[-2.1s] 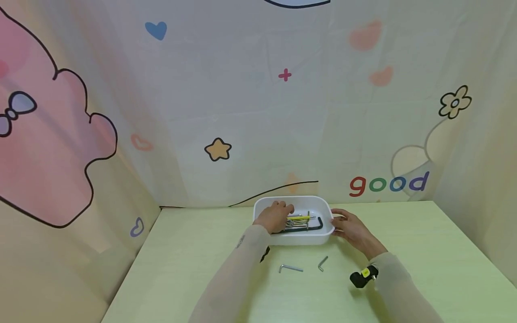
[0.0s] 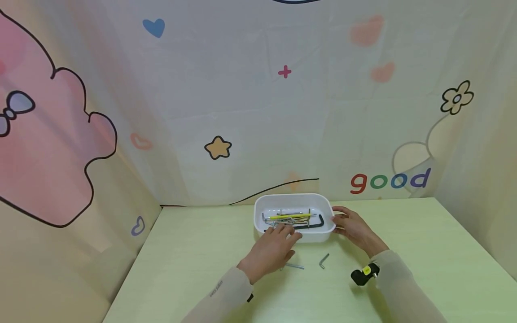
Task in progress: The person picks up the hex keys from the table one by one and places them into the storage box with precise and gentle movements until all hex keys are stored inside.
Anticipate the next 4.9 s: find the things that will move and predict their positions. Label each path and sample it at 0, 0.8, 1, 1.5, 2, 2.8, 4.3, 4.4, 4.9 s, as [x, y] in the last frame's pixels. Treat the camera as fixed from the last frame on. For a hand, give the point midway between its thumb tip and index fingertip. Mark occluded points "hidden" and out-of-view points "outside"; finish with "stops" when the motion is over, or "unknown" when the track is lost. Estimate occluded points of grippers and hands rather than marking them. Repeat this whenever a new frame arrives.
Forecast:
left hand: [297, 239] [300, 258] [298, 260] [298, 261] [300, 262] [297, 261] [294, 231] [294, 228] [292, 215]

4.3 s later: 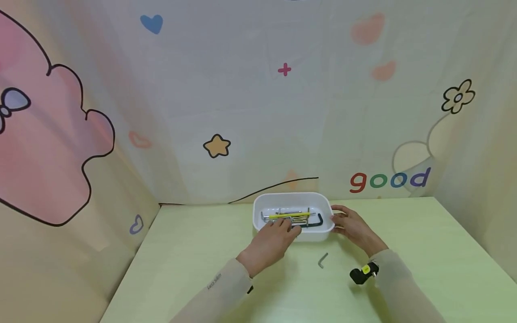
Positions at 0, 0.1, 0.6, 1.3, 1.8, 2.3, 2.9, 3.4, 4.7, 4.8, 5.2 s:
left hand: [293, 230] [293, 227] [291, 215] [290, 210] [290, 206] [289, 209] [288, 209] [290, 210] [308, 230] [311, 232] [319, 245]

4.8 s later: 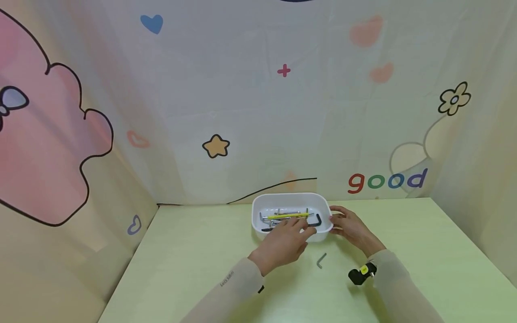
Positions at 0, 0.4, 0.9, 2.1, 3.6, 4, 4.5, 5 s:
short silver hex key: [321, 259] [321, 259] [321, 259] hidden [321, 262] [318, 259] [316, 247] hidden
left hand: [310, 233] [318, 245] [318, 250] [319, 252] [314, 252] [311, 250] [309, 240] [303, 226]

